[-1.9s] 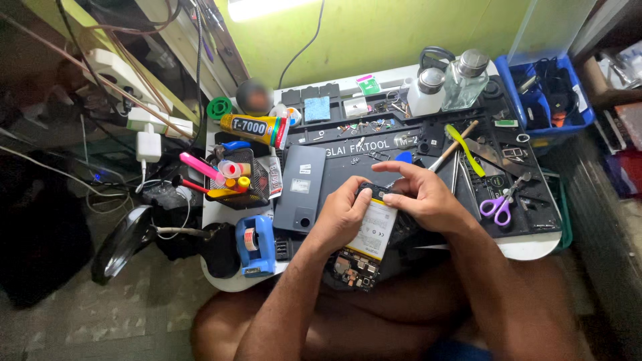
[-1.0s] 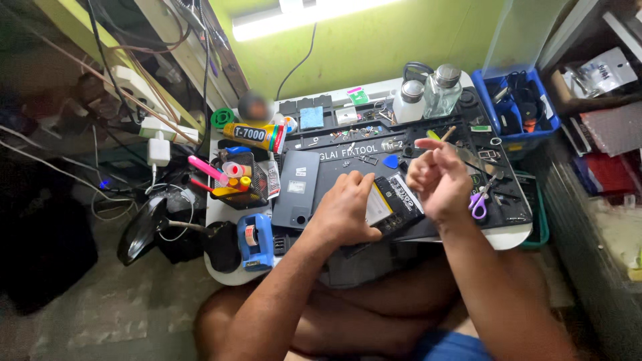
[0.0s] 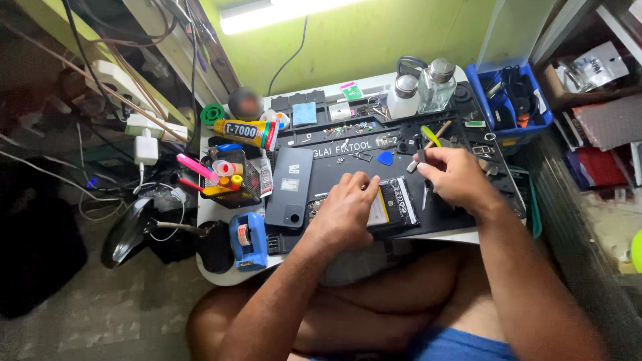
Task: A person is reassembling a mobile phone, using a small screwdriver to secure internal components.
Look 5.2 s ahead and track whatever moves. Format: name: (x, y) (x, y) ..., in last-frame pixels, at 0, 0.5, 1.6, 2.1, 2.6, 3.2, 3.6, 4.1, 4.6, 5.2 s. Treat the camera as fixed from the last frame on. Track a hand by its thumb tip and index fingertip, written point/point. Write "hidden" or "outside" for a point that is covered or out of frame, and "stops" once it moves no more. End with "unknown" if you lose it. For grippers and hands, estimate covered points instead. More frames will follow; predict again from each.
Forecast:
small black precision screwdriver: (421, 158) (428, 146) (372, 145) (378, 148) (372, 155) (386, 156) (388, 157) (390, 157) (389, 158) (393, 154)
left hand: (362, 238)/(375, 182) (378, 221)/(373, 180) (351, 202)/(340, 180) (359, 190)/(339, 163) (341, 200)/(328, 175) (350, 196)/(343, 172) (358, 181)/(353, 172) (358, 179)/(355, 178) stops
right hand: (421, 167)/(415, 160) (417, 146)/(413, 150) (361, 147)/(366, 145) (367, 152)/(372, 148) (357, 159)/(363, 156) (377, 153)/(380, 153) (380, 155)/(383, 154) (382, 156)/(385, 155) (380, 158)/(384, 155) (385, 154)/(387, 152)

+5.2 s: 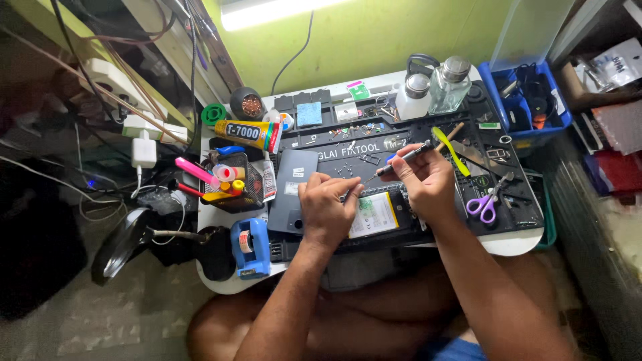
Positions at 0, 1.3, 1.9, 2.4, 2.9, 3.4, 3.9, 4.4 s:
small black precision screwdriver: (404, 158) (406, 172) (398, 177) (400, 177) (396, 178) (394, 182) stops
left hand: (361, 186)/(361, 183) (390, 219)/(392, 218) (388, 218)/(388, 215) (387, 216)/(387, 212) (385, 212)/(386, 209) (384, 208)/(387, 204) stops
right hand: (395, 158)/(397, 156) (393, 184)/(405, 160) (390, 186)/(385, 170) (390, 185)/(380, 165) (385, 181)/(391, 170) (386, 186)/(389, 176) (391, 184)/(391, 169) (393, 185)/(399, 176)

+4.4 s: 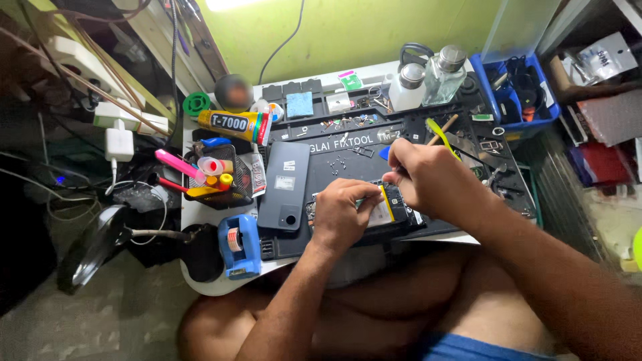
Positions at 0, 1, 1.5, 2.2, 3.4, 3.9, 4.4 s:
small black precision screwdriver: (395, 173) (395, 171) (416, 170) (418, 170) (410, 180) (409, 176) (412, 174)
left hand: (376, 197)/(380, 193) (381, 195)/(379, 192) (383, 193)/(381, 190) (385, 193)/(383, 190) (392, 210)/(396, 206) stops
right hand: (389, 176)/(395, 167) (390, 170)/(390, 161) (408, 164)/(418, 161) (407, 162)/(418, 162) (399, 184)/(395, 168) (404, 181)/(405, 165) (401, 178)/(410, 170)

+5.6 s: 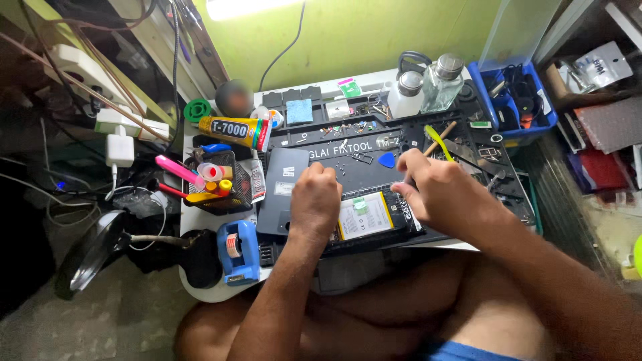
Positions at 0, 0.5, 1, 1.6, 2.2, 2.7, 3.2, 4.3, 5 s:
small black precision screwdriver: (407, 179) (406, 181) (407, 182) (406, 179) (428, 179) (428, 178) (429, 178) (420, 188) (417, 194)
left hand: (331, 179)/(331, 182) (327, 175)/(327, 181) (337, 167)/(339, 183) (380, 187)/(381, 188) (388, 192)/(386, 191) (384, 188)/(382, 190) (385, 193)/(384, 194) (395, 217)/(387, 199) (321, 177)/(330, 171)
right hand: (399, 187)/(399, 171) (398, 189)/(403, 181) (400, 190)/(404, 181) (399, 188)/(399, 173) (416, 176)/(430, 164) (419, 173)/(434, 165) (418, 177)/(432, 165) (410, 194)/(411, 180) (404, 200)/(400, 178)

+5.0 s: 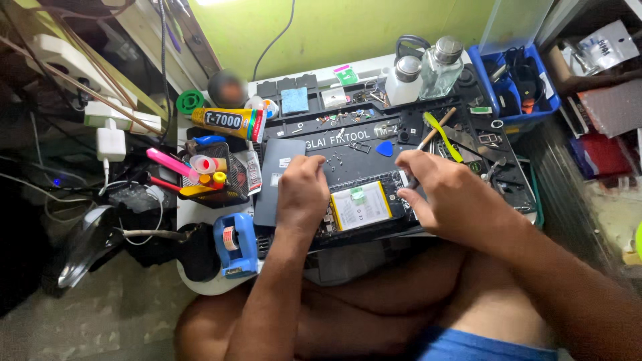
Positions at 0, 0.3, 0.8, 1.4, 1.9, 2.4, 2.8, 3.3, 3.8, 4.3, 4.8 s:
small black precision screwdriver: (413, 182) (412, 181) (406, 181) (408, 182) (403, 179) (411, 182) (405, 180) (401, 182) (408, 183) (433, 168) (429, 168)
left hand: (316, 167)/(325, 160) (328, 171)/(328, 168) (331, 166)/(330, 171) (331, 166)/(329, 173) (327, 163)/(326, 169) (322, 150)/(320, 163) (327, 152)/(321, 164) (323, 165)/(321, 171) (356, 167)/(353, 172) (381, 181)/(377, 185) (378, 182)/(376, 187)
right hand: (400, 188)/(396, 166) (402, 187)/(390, 168) (399, 192)/(391, 171) (400, 190)/(393, 173) (395, 193)/(396, 176) (402, 188)/(406, 178) (399, 183)/(397, 177) (394, 185)/(396, 179) (398, 189)/(394, 170) (415, 171)/(430, 146) (412, 168)/(429, 144)

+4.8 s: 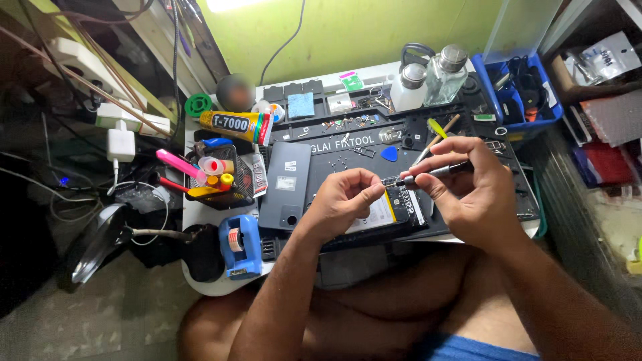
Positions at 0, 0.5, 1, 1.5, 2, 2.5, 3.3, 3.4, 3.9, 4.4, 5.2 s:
small black precision screwdriver: (434, 174) (436, 175) (432, 200) (425, 204) (424, 206) (423, 210) (421, 209) (424, 209) (423, 208) stops
left hand: (383, 188)/(381, 192) (389, 191)/(390, 191) (393, 209)/(385, 205) (386, 208)/(385, 203) (314, 166)/(318, 156) (338, 173)/(333, 173) (326, 158)/(325, 167) (338, 164)/(342, 179) (387, 199)/(380, 195) (382, 199)/(382, 197) (381, 204)/(390, 196)
right hand: (418, 174)/(435, 151) (418, 178)/(438, 152) (420, 210)/(419, 181) (417, 208)/(414, 189) (417, 215)/(416, 198) (409, 215)/(406, 198) (412, 213)/(419, 206) (410, 213)/(418, 200) (412, 215)/(411, 204) (412, 218)/(416, 209) (409, 212)/(421, 208)

